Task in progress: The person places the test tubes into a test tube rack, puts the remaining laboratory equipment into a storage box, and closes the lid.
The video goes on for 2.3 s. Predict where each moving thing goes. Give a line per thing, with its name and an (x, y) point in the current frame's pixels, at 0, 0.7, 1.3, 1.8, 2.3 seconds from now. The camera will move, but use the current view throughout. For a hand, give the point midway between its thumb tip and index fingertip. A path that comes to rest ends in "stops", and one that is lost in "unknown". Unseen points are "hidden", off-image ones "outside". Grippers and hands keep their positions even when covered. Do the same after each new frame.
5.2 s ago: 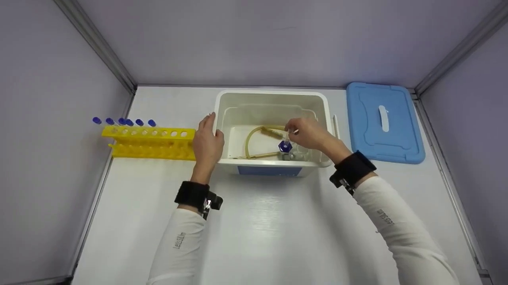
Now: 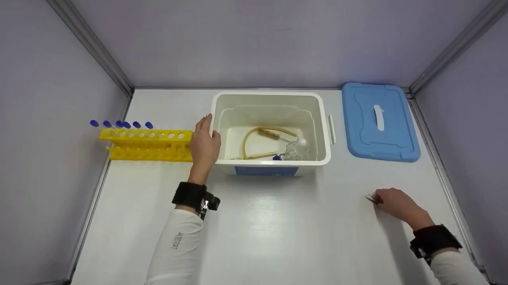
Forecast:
bunch of thin metal tweezers and spatula: (375, 199) (363, 186) (359, 175) (358, 164) (354, 146)
right hand: (377, 203) (361, 187) (353, 169) (354, 151) (352, 134)

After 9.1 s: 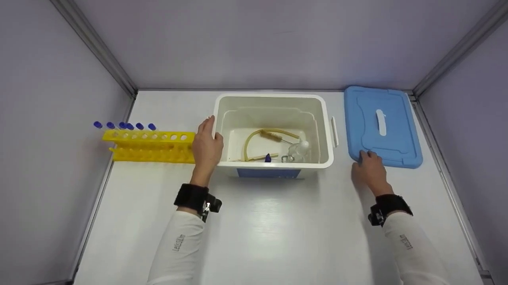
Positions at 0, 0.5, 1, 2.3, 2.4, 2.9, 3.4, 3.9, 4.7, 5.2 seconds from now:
blue box lid with white handle: (382, 125) (375, 135) (365, 145) (355, 163) (355, 163) (355, 163) (354, 163) (356, 165) (380, 169) (389, 153)
right hand: (358, 156) (350, 165) (337, 173) (351, 150) (352, 148) (354, 156) (353, 158) (353, 161) (375, 163) (387, 144)

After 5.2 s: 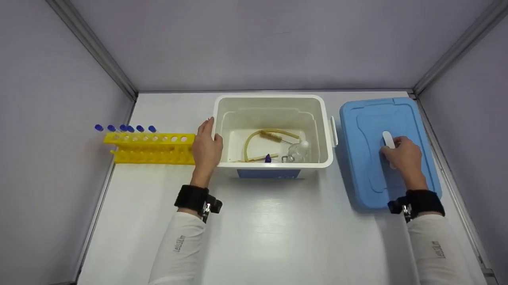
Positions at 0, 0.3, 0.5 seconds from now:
blue box lid with white handle: (389, 152) (398, 137) (396, 130)
right hand: (387, 143) (397, 130) (398, 124)

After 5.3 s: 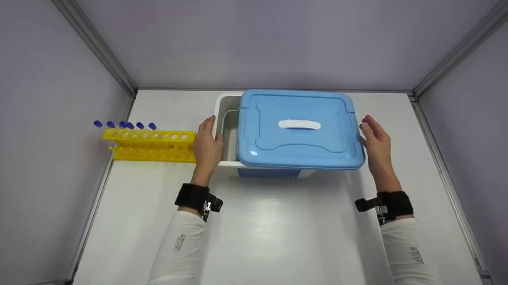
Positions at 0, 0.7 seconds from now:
right hand: (364, 119) (357, 128)

